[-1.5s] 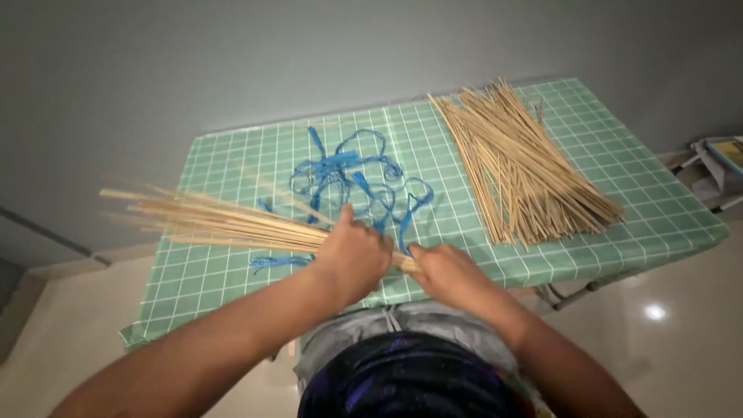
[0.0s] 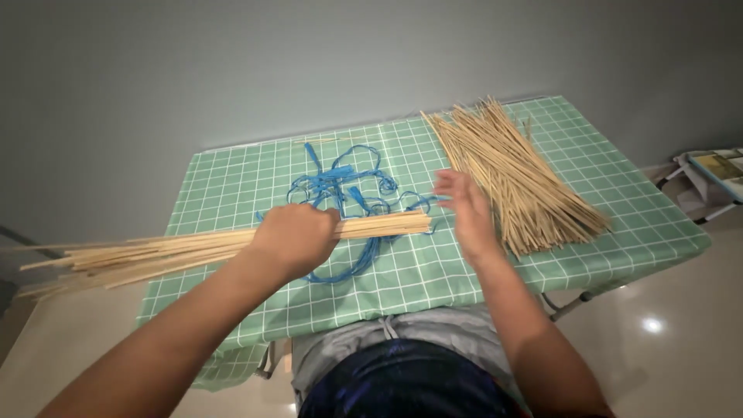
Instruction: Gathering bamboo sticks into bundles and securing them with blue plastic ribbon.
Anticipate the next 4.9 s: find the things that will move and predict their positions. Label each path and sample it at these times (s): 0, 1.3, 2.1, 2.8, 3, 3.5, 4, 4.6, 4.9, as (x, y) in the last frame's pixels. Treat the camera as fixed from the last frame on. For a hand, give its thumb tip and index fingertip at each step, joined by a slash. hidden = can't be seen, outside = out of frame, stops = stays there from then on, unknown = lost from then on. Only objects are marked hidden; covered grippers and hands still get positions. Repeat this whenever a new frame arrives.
bundle of long bamboo sticks: (226, 245) (409, 139) (391, 150) (294, 173) (309, 172) (292, 179) (249, 271) (290, 244) (290, 239)
blue plastic ribbon strip: (366, 204) (366, 204) (366, 204) (366, 204) (366, 204) (366, 204) (366, 204) (398, 205) (391, 160)
left hand: (329, 230)/(319, 234) (431, 213)/(424, 198) (418, 225)/(417, 223) (368, 213)/(376, 214) (372, 202)/(387, 208) (365, 217)/(376, 220) (375, 319)/(378, 263) (328, 220)/(315, 236) (343, 192)/(342, 217)
right hand: (462, 175)/(439, 171) (411, 285)/(412, 248) (374, 277)/(386, 230) (482, 308)/(484, 282) (392, 307)/(398, 228) (369, 292)/(372, 293) (394, 302)/(388, 282) (415, 213)/(406, 209) (405, 161)/(403, 163)

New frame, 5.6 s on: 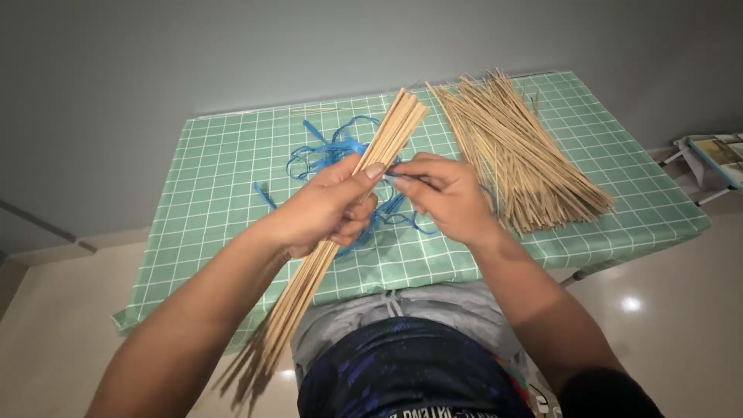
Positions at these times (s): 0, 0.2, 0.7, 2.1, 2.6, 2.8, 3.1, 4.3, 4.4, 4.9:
bundle of long bamboo sticks: (326, 244) (322, 247) (313, 241) (256, 255) (243, 261) (248, 262) (266, 265) (229, 256) (226, 259) (208, 244)
blue plastic ribbon strip: (384, 174) (364, 165) (368, 178) (384, 206) (416, 252) (414, 253) (401, 230) (396, 216) (395, 212) (393, 227)
left hand: (373, 165)/(369, 181) (382, 177)/(396, 172) (377, 174)/(385, 163) (363, 205)/(361, 168) (377, 253)/(394, 226) (380, 251)/(395, 219) (376, 230)/(387, 186) (350, 226)/(364, 196) (354, 229)/(366, 196) (356, 233)/(363, 196)
right hand: (396, 183)/(393, 173) (403, 204)/(396, 189) (420, 218)/(403, 208) (391, 225)/(397, 235) (409, 237)/(420, 229) (407, 235)/(410, 230) (408, 260)/(405, 265) (413, 232)/(417, 169) (408, 247)/(407, 198) (417, 281)/(383, 257)

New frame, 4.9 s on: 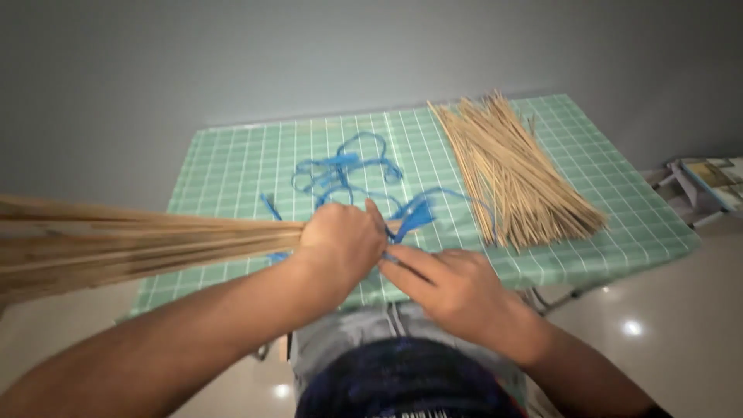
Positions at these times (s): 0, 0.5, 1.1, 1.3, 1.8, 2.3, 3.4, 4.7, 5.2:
bundle of long bamboo sticks: (215, 242) (215, 236) (243, 242) (239, 249) (242, 216) (239, 235) (225, 215) (229, 215) (240, 221)
blue plastic ribbon strip: (397, 228) (397, 250) (437, 265) (418, 224) (434, 244) (400, 200) (405, 198) (414, 204) (423, 195)
left hand: (359, 236)/(367, 200) (369, 258)/(365, 263) (409, 247)/(441, 201) (377, 229)/(390, 182) (403, 228)/(398, 223) (388, 219)/(384, 211) (361, 209)/(366, 190) (382, 209)/(379, 199) (416, 205)/(384, 188)
right hand: (418, 284)/(385, 259) (423, 238)/(393, 220) (434, 251)/(434, 258) (427, 260)/(424, 251) (448, 226)/(443, 226) (417, 246)/(412, 240) (414, 206)/(383, 173) (416, 186)/(420, 187) (426, 218)/(413, 215)

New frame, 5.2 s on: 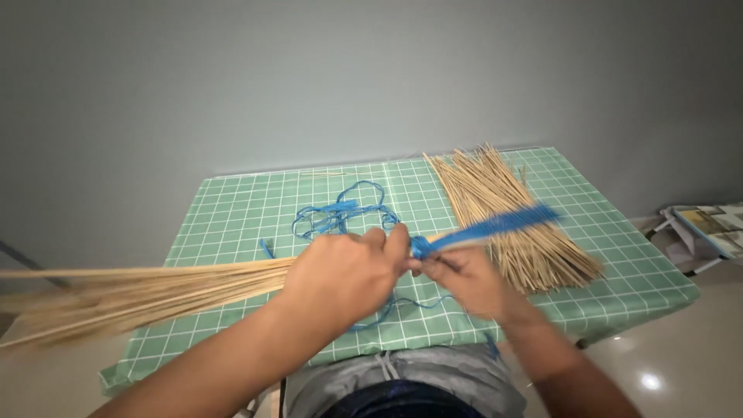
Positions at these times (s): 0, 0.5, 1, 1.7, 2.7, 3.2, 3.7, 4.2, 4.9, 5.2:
bundle of long bamboo sticks: (244, 280) (234, 295) (304, 296) (241, 272) (255, 314) (342, 275) (340, 288) (361, 342) (380, 343) (382, 339)
blue plastic ribbon strip: (419, 247) (404, 267) (457, 296) (418, 267) (411, 273) (434, 227) (423, 243) (421, 256) (417, 262) (415, 264)
left hand: (413, 259)/(382, 243) (371, 269)/(364, 262) (458, 312)/(418, 291) (388, 264)/(390, 235) (382, 272)/(376, 269) (443, 248)/(413, 251) (422, 254)/(412, 238) (423, 265)/(426, 269) (406, 255)/(409, 251) (402, 260)/(411, 258)
right hand: (423, 269)/(410, 266) (427, 298)/(427, 291) (430, 239)/(428, 235) (482, 300)/(461, 276) (446, 313)/(440, 306) (458, 272)/(455, 280) (453, 278)/(451, 284) (441, 267)/(434, 278) (421, 256)/(417, 249) (419, 256)/(414, 249)

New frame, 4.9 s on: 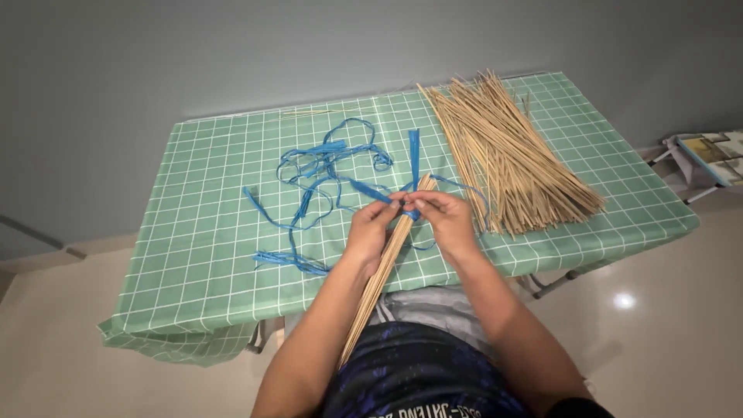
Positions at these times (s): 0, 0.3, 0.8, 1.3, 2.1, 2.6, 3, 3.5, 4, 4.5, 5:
left hand: (399, 203)/(402, 199) (394, 208)/(405, 206) (397, 213)/(397, 205) (406, 216)/(402, 200) (405, 226)/(408, 205) (394, 209)/(402, 217) (394, 209)/(397, 223) (389, 205)/(400, 210) (387, 199)/(395, 207) (381, 193)/(386, 204) (384, 200)/(378, 178)
right hand: (414, 204)/(410, 196) (413, 204)/(407, 196) (412, 206)/(415, 187) (408, 213)/(405, 210) (405, 193)/(405, 210) (414, 227)/(418, 197) (404, 221)/(404, 214) (422, 213)/(426, 232) (436, 228)/(442, 248) (432, 232)/(435, 254) (375, 282)/(366, 272)

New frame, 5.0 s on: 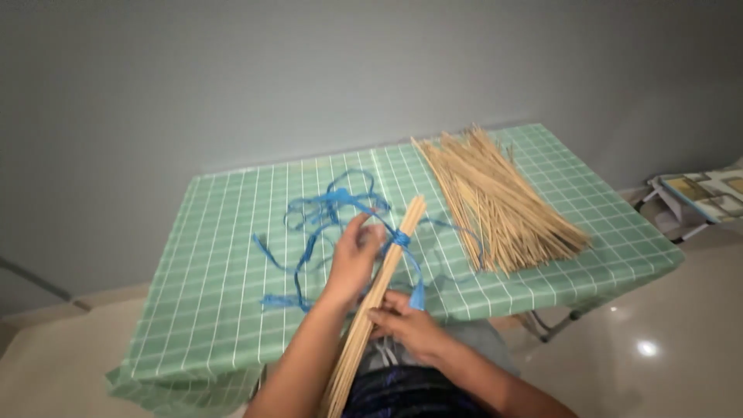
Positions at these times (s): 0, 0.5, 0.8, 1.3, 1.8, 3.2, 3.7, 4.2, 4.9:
bundle of long bamboo sticks: (369, 311) (328, 301) (307, 282) (258, 223) (295, 194) (326, 195) (333, 193) (336, 192) (274, 228)
blue plastic ribbon strip: (401, 239) (418, 226) (416, 224) (399, 264) (378, 300) (390, 298) (388, 297) (389, 296) (360, 260)
left hand: (380, 235)/(374, 214) (316, 331)/(320, 290) (290, 312)/(301, 272) (377, 291)/(322, 253) (360, 239)/(360, 260) (386, 263)/(395, 268) (385, 272)/(396, 279) (388, 273)/(395, 280) (340, 244)/(344, 245)
right hand: (373, 316)/(365, 306) (438, 271)/(453, 237) (446, 243)/(461, 201) (403, 278)/(399, 280) (371, 321)/(399, 329) (389, 305)/(390, 300) (380, 316)/(396, 318) (384, 309)/(397, 321) (396, 283)/(387, 268)

